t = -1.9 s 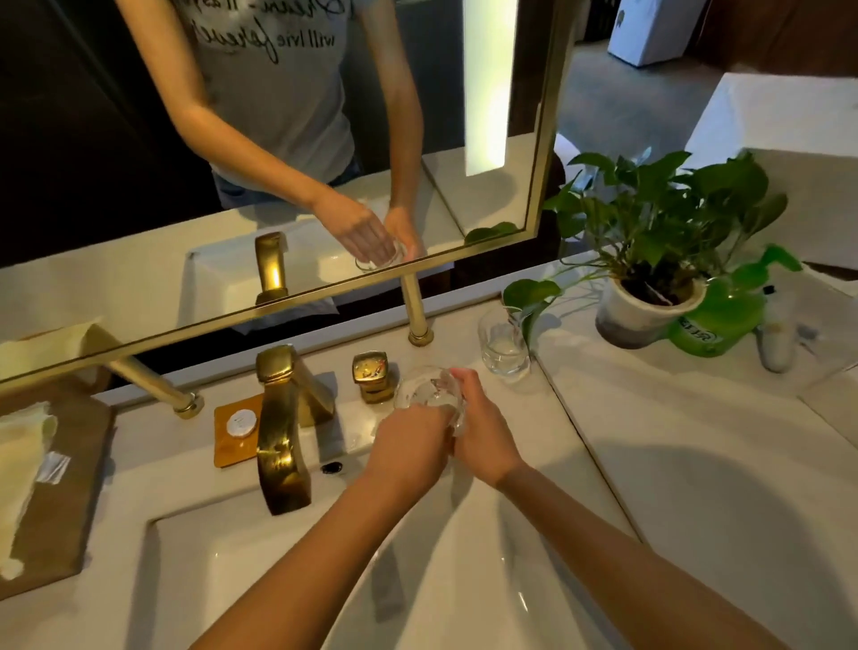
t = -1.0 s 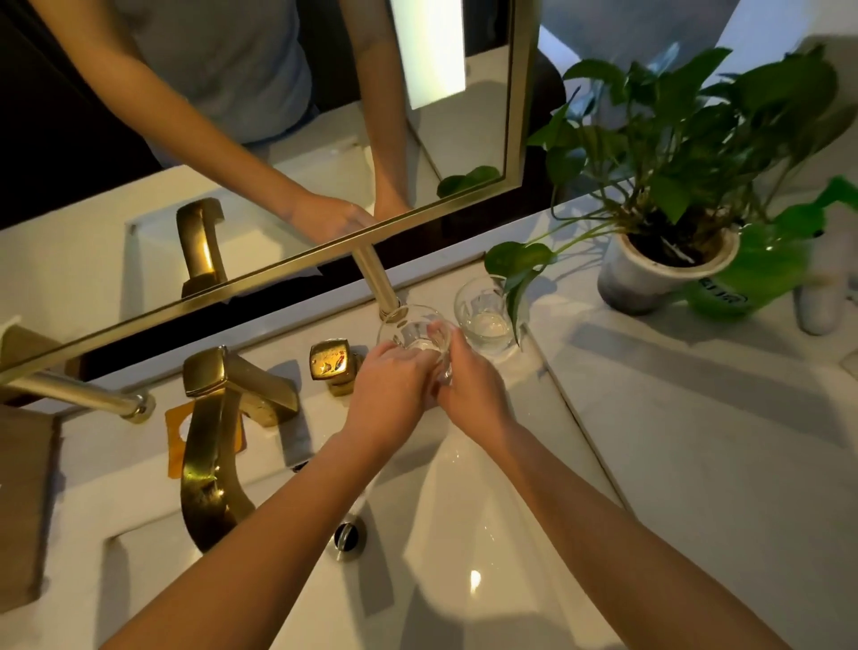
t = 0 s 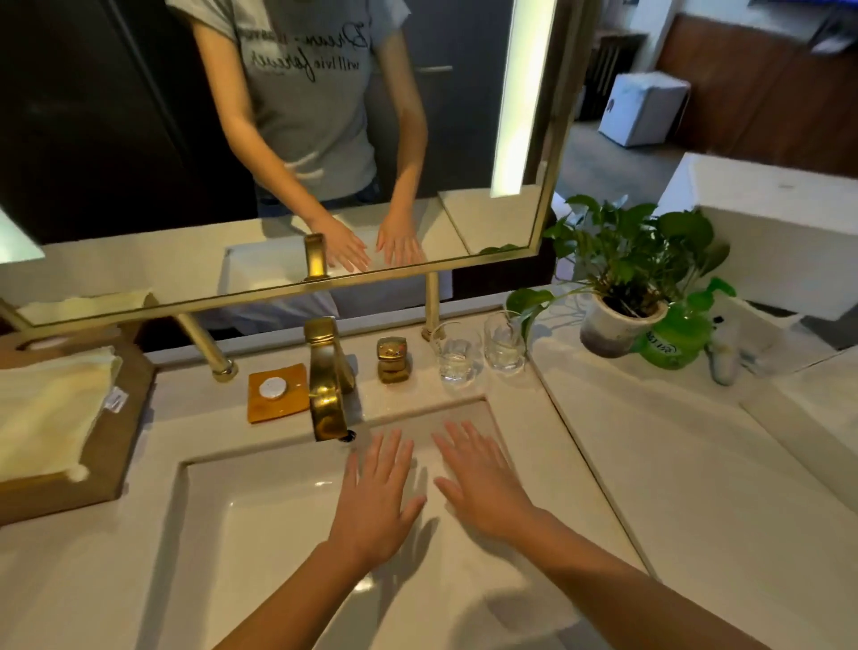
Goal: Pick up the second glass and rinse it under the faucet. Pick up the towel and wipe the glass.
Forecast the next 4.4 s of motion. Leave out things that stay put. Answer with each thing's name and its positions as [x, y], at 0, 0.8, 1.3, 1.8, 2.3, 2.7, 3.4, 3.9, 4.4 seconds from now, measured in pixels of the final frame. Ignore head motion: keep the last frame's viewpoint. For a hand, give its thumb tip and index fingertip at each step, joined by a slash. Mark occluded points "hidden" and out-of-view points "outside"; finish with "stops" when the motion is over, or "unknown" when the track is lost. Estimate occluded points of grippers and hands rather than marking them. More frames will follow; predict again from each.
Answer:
clear drinking glass: [456, 352] [456, 352] [456, 352] [456, 352] [456, 352] [456, 352] [456, 352] [456, 355] [445, 387]
yellow towel: [51, 415] [51, 415] [51, 415] [96, 427] [96, 508] [240, 501] [338, 507] [340, 509] [331, 509]
left hand: [420, 480]/[399, 458] [62, 576]/[62, 551] outside outside/[4, 396] [34, 474]/[67, 445] [132, 462]/[131, 437] [319, 484]/[355, 484] [329, 461]/[351, 467] [317, 475]/[344, 475]
right hand: [435, 470]/[433, 422] [128, 527]/[147, 464] [26, 421]/[82, 392] [93, 423]/[123, 388] [90, 516]/[109, 457] [203, 470]/[194, 479] [357, 546]/[330, 527] [429, 373]/[479, 355] [420, 400]/[451, 370]

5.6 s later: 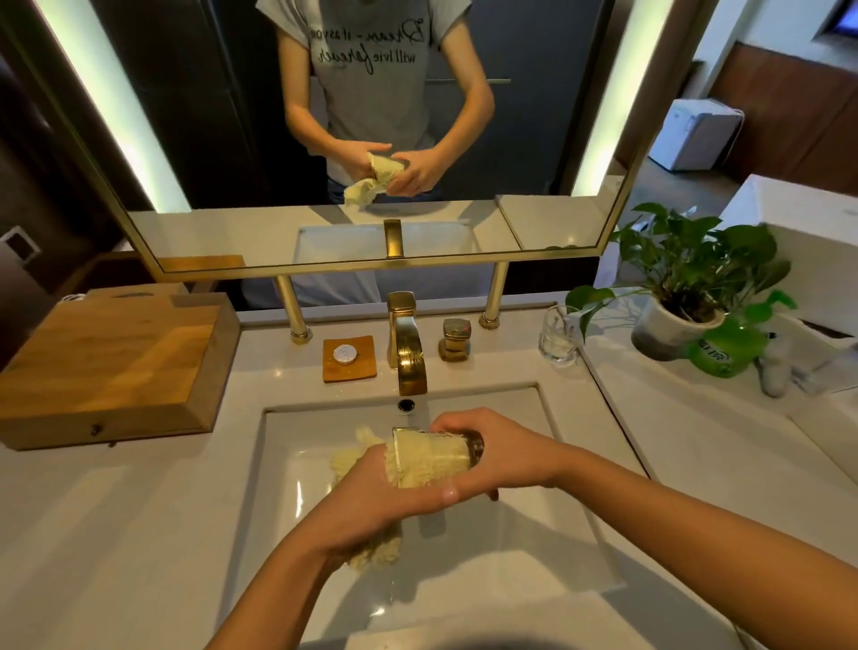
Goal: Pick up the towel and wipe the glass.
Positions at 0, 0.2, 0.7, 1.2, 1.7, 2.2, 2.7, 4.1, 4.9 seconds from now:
clear drinking glass: [437, 457] [439, 449] [442, 442] [449, 426] [433, 429] [446, 408] [443, 428] [413, 390] [389, 424]
yellow towel: [382, 485] [383, 436] [403, 462] [378, 402] [399, 447] [407, 400] [418, 444] [374, 384] [354, 404]
left hand: [461, 495]/[460, 450] [460, 475]/[458, 448] [441, 428]/[455, 416] [468, 449]/[453, 413] [443, 410]/[450, 405] [460, 420]/[456, 400] [449, 406]/[459, 411] [440, 427]/[423, 396] [427, 460]/[406, 427]
right hand: [433, 493]/[421, 451] [440, 459]/[421, 444] [436, 476]/[422, 393] [438, 379]/[419, 436] [426, 462]/[425, 388] [448, 367]/[420, 413] [421, 462]/[414, 399] [379, 389]/[407, 409] [362, 386]/[380, 436]

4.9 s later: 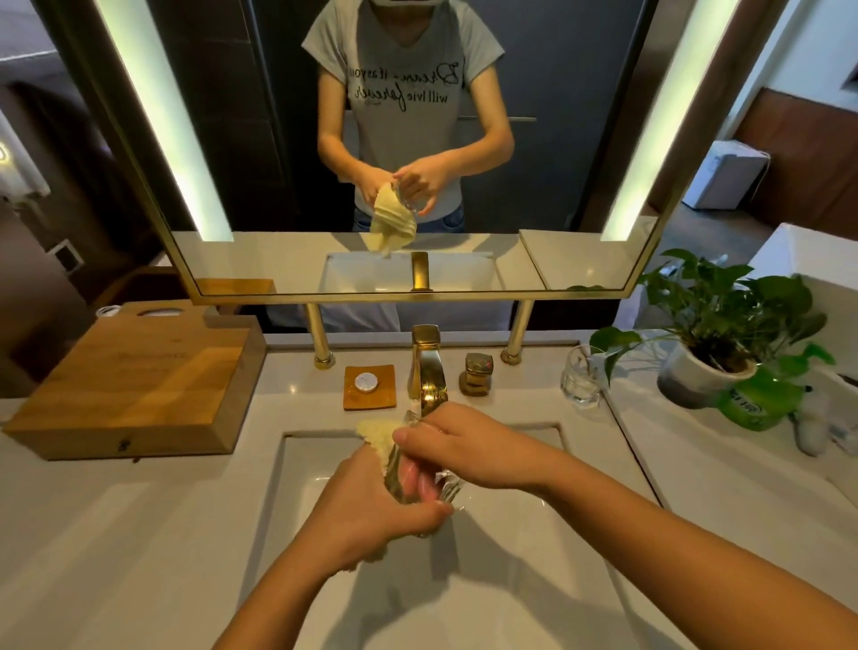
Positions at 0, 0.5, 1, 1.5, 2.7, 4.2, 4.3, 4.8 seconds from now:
clear drinking glass: [418, 469] [316, 459] [202, 473] [168, 478] stops
clear drinking glass: [582, 378] [582, 378] [582, 378] [582, 378] [582, 378] [582, 378] [584, 372] [568, 425]
yellow towel: [381, 442] [303, 560] [151, 589] [118, 598] [192, 576] [501, 467] [499, 465] [487, 487]
left hand: [453, 507]/[431, 468] [313, 483]/[361, 466] [175, 531]/[196, 523] [116, 544]/[123, 551] [183, 546]/[238, 541] [497, 444]/[510, 454] [492, 441]/[505, 451] [479, 459]/[497, 466]
right hand: [391, 425]/[407, 478] [307, 421]/[301, 479] [151, 497]/[191, 508] [125, 501]/[165, 502] [216, 524]/[223, 530] [565, 382]/[615, 371] [562, 378]/[612, 369] [556, 420]/[557, 406]

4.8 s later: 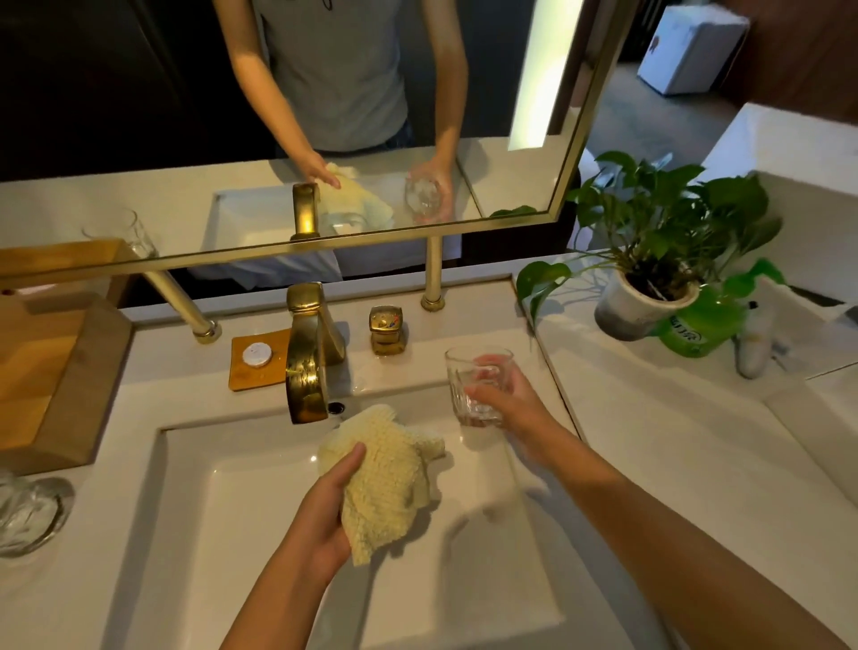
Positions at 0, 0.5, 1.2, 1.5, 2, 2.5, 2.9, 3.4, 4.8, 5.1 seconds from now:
clear drinking glass: [480, 387] [428, 456] [299, 517] [308, 521] [262, 548] [249, 488] [211, 485] [293, 479] [278, 446] [241, 476]
yellow towel: [379, 476] [330, 522] [256, 561] [251, 536] [194, 627] [169, 538] [160, 566] [233, 504] [148, 491] [223, 534]
left hand: [369, 446]/[393, 449] [332, 488]/[352, 479] [321, 561]/[308, 517] [319, 575]/[313, 498] [180, 592]/[290, 503] [295, 623]/[270, 479] [160, 481]/[244, 459] [321, 554]/[319, 466] [123, 450]/[160, 423] [179, 464]/[247, 412]
right hand: [460, 388]/[470, 365] [437, 494]/[391, 414] [294, 593]/[275, 512] [240, 521]/[265, 524] [259, 605]/[220, 482] [194, 477]/[236, 463] [245, 596]/[195, 394] [238, 541]/[288, 436] [227, 503]/[265, 369] [207, 454]/[237, 374]

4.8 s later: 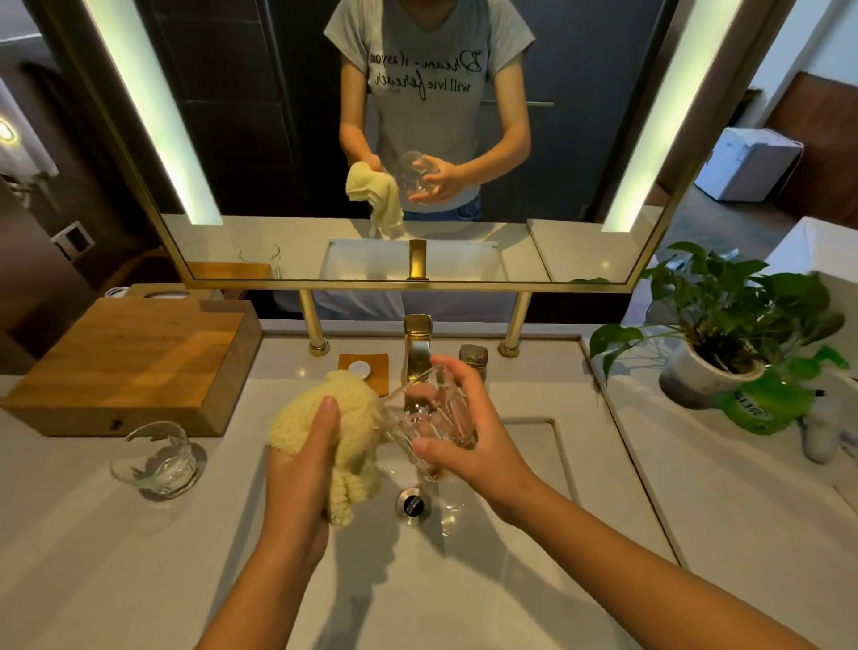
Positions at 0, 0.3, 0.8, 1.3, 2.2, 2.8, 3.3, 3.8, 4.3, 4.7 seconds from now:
clear drinking glass: [432, 418] [402, 436] [415, 459] [423, 491] [404, 478] [370, 462] [220, 510] [81, 532] [134, 526] [117, 530]
yellow towel: [335, 436] [390, 474] [436, 530] [380, 463] [438, 536] [342, 537] [161, 613] outside outside outside
left hand: [333, 399]/[343, 390] [383, 409]/[404, 393] [419, 428]/[463, 425] [449, 485]/[439, 450] [433, 488]/[432, 445] [364, 506]/[380, 466] [178, 559]/[198, 549] outside/[15, 610] outside outside
right hand: [406, 447]/[428, 361] [411, 402]/[402, 363] [426, 371]/[426, 427] [382, 438]/[411, 475] [377, 415]/[398, 461] [349, 483]/[376, 484] [166, 553]/[203, 543] [18, 570]/[64, 565] [89, 564]/[119, 559] [30, 564]/[78, 547]

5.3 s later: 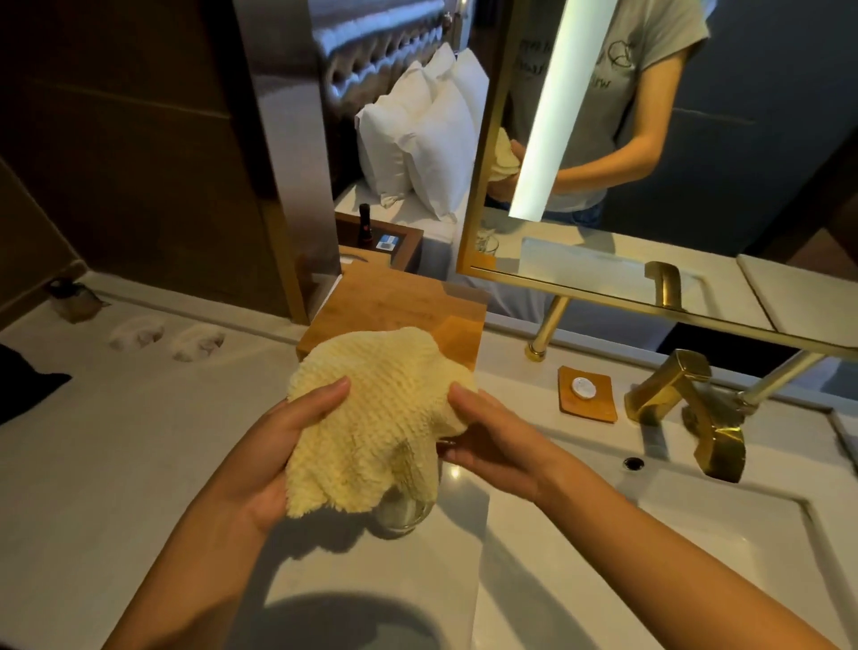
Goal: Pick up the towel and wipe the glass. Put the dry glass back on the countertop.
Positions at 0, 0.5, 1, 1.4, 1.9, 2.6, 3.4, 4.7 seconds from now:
clear drinking glass: [428, 435] [428, 435] [428, 435] [428, 435] [427, 435] [412, 486] [230, 405] [188, 312]
clear drinking glass: [404, 504] [404, 504] [404, 504] [404, 504] [399, 504] [316, 552] [93, 425] [139, 327]
yellow towel: [375, 418] [421, 343] [419, 330] [425, 324] stops
left hand: [359, 405]/[390, 377] [403, 310]/[409, 314] [396, 294]/[382, 277] [369, 328]/[350, 298] [426, 550]/[387, 480] [363, 578]/[312, 545] [115, 450]/[74, 398] [104, 299]/[161, 312]
right hand: [454, 400]/[415, 379] [468, 319]/[464, 299] [463, 310]/[461, 290] [491, 366]/[497, 335] [414, 473]/[439, 412] [400, 534]/[415, 457] [194, 443]/[240, 373] [173, 317]/[190, 293]

